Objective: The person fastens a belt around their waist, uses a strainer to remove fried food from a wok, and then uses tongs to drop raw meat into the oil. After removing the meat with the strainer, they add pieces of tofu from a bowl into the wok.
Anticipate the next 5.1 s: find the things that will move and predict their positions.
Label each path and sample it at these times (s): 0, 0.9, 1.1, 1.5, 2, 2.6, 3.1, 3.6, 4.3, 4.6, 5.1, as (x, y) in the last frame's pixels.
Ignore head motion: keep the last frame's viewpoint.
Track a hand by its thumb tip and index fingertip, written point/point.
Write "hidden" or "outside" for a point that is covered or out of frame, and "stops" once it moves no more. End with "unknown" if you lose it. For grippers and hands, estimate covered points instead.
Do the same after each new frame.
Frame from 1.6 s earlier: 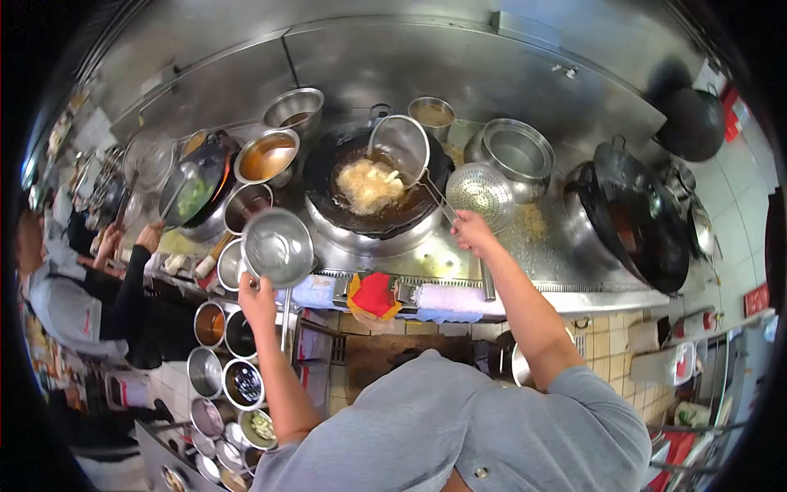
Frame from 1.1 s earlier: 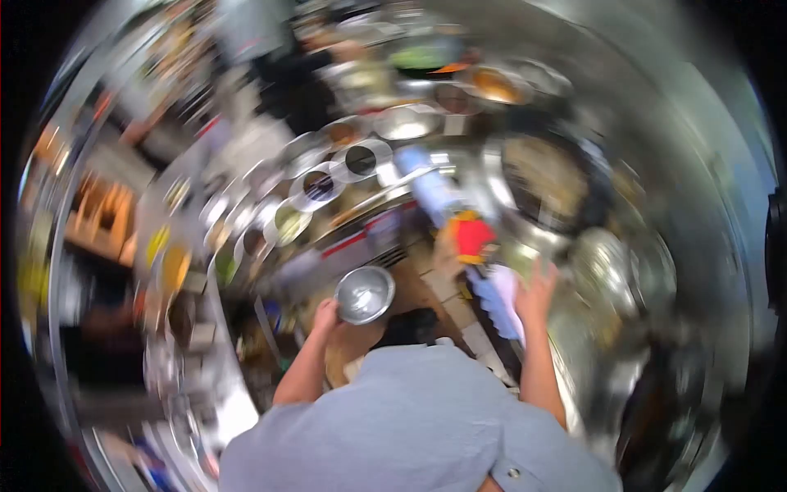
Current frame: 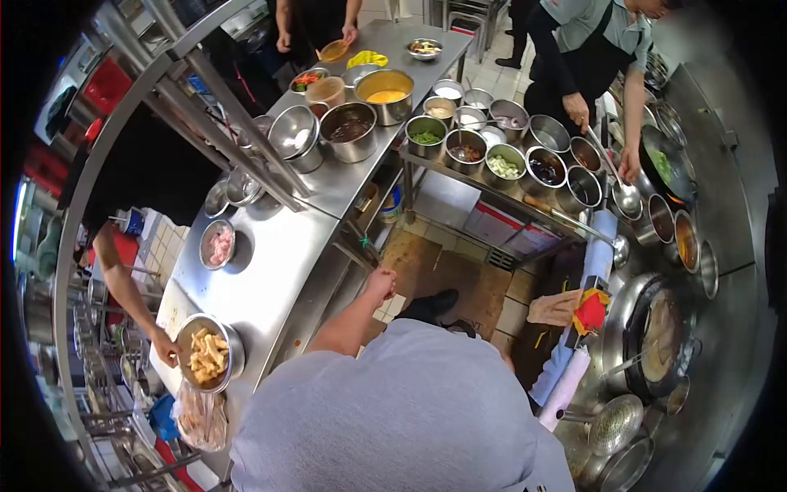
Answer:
steel bowl of raw meat: (218, 245) (241, 254) (259, 238) (259, 238) hidden hidden hidden hidden hidden hidden hidden
left hand: (395, 272)/(395, 273) (239, 269)/(256, 259) (271, 250)/(288, 245) (465, 271)/(454, 277) (480, 372)/(481, 365) (463, 333)/(459, 330) (429, 291)/(423, 298) (418, 226)/(405, 217) (448, 191)/(434, 195) (430, 240)/(433, 241) (347, 355)/(358, 367)
right hand: (490, 353)/(488, 352) (492, 363)/(493, 366) (494, 361)/(494, 365) (503, 374)/(498, 382) (487, 389)/(484, 381) (456, 356)/(458, 346) (407, 307)/(407, 308) (380, 378)/(376, 373) (362, 350)/(361, 350) (360, 348)/(362, 352) (350, 363)/(349, 364)

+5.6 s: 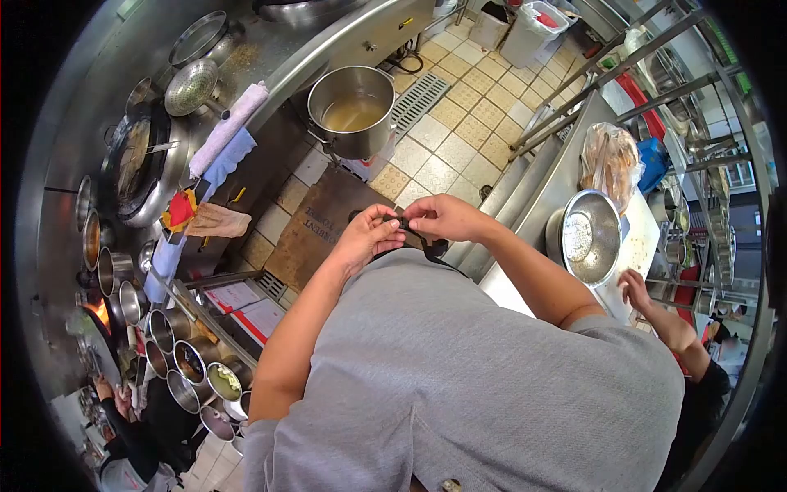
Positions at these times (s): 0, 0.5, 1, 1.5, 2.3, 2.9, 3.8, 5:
left hand: (397, 221)/(395, 216) (395, 222)/(395, 223) (414, 213)/(409, 222) (425, 209)/(424, 218) (423, 231)/(416, 241) (425, 234)/(423, 243) (411, 209)/(428, 215) (372, 211)/(373, 220)
right hand: (414, 226)/(410, 220) (414, 235)/(409, 225) (418, 223)/(416, 214) (432, 200)/(436, 200) (426, 247)/(427, 232) (424, 248)/(429, 233) (436, 239)/(434, 232) (431, 259)/(437, 258)

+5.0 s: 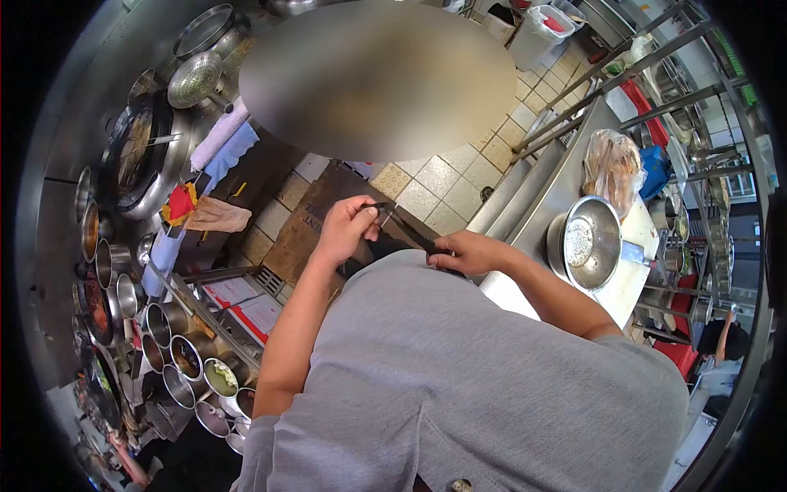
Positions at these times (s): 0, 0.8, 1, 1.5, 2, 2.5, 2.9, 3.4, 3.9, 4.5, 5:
left hand: (376, 211)/(377, 220) (344, 383)/(334, 395) (380, 395)/(380, 398) (333, 392)/(339, 396) (252, 419)/(270, 410) (218, 309)/(225, 315) (235, 268)/(234, 261) (233, 272)/(227, 257) (242, 265)/(241, 253) (242, 303)/(242, 300) (252, 316)/(247, 320)
right hand: (434, 261)/(440, 260) (367, 243)/(357, 246) (364, 241)/(353, 243) (374, 214)/(365, 215) (365, 212)/(370, 225) (312, 187)/(315, 187) (235, 247)/(241, 251) (218, 252)/(217, 250) (222, 250)/(230, 245) (265, 270)/(264, 263) (290, 264)/(293, 257)

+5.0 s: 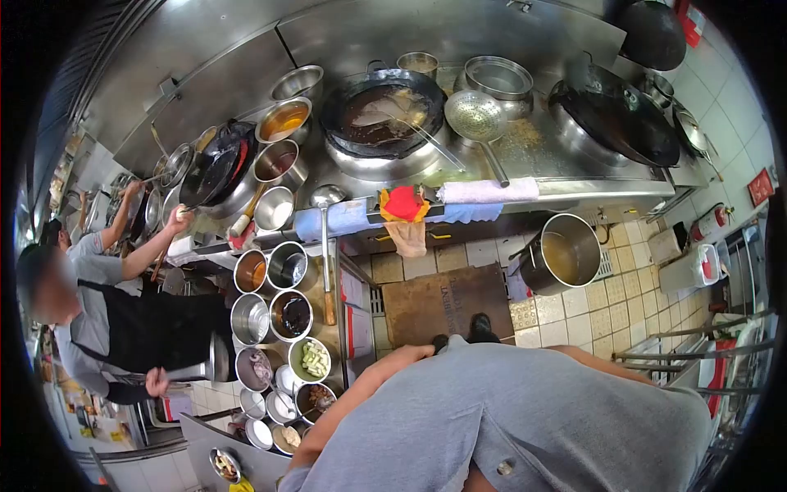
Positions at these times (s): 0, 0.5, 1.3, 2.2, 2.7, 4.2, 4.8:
wire mesh strainer: (389, 113) (389, 113) (389, 113) (419, 75) (385, 102) (404, 84) (442, 49)
left hand: (430, 368)/(420, 366) (415, 372)/(406, 371) (424, 313)/(418, 317) (404, 325)/(402, 328) (399, 311)/(402, 311) (395, 338)/(397, 339) (391, 360)/(391, 363)
right hand: (499, 363)/(499, 358) (477, 352)/(481, 346) (479, 223)/(478, 223) (452, 121)/(450, 118) (446, 134)/(443, 134) (478, 129)/(473, 128) (470, 74)/(469, 73)

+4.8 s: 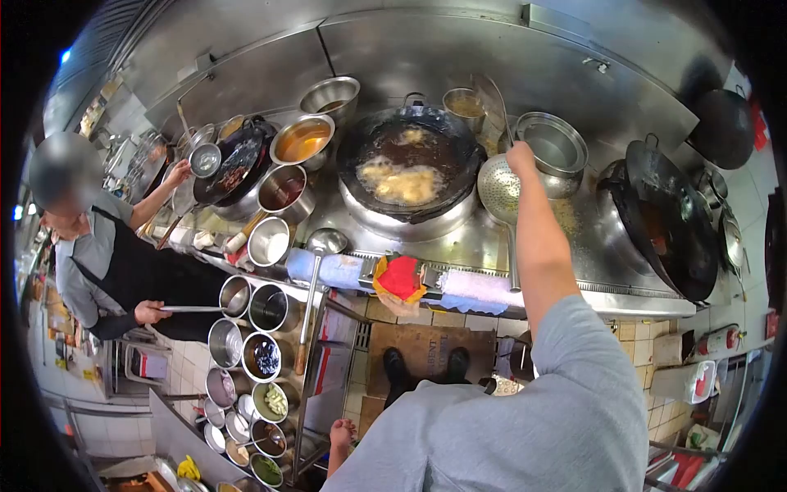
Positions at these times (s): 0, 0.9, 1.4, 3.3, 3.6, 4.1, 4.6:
wire mesh strainer: (492, 105) (401, 170) (420, 185) stops
long metal tongs: hidden hidden hidden (518, 344) (523, 346) (526, 346) (519, 375)
left hand: (348, 419)/(348, 421) (346, 392)/(349, 395) (349, 406)/(352, 407) outside (415, 485)/(415, 487) (421, 481)/(423, 481) (440, 449)/(451, 446)
right hand: (517, 145)/(517, 142) (474, 236)/(470, 221) (519, 247)/(508, 225) (531, 355)/(529, 348) (532, 348)/(538, 339) (535, 331)/(537, 332) (522, 358)/(526, 359)

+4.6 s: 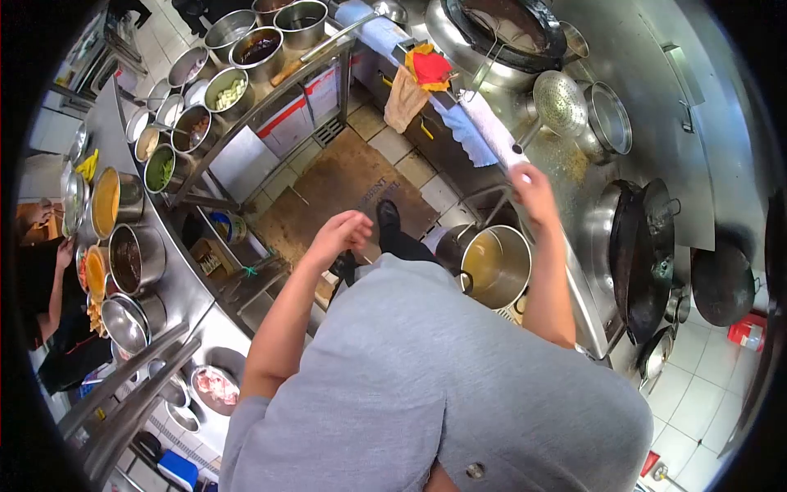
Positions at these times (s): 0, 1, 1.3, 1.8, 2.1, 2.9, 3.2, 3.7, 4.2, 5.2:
steel bowl of raw meat: (216, 389) (216, 389) (216, 388) (296, 104) (381, 2) outside outside outside outside outside
long metal tongs: (489, 197) (247, 248) (298, 197) (421, 44) (491, 6) (537, 9) outside outside outside outside
left hand: (360, 214)/(368, 225) (224, 344)/(230, 330) (231, 385)/(230, 385) (313, 136)/(302, 134) (382, 29)/(374, 23) (388, 3)/(388, 3) outside outside outside outside
right hand: (507, 176)/(509, 182) (327, 220)/(307, 205) (385, 157)/(358, 143) (514, 48)/(494, 19) (557, 41)/(553, 20) (560, 32)/(567, 31) outside outside (618, 26)/(619, 15) outside

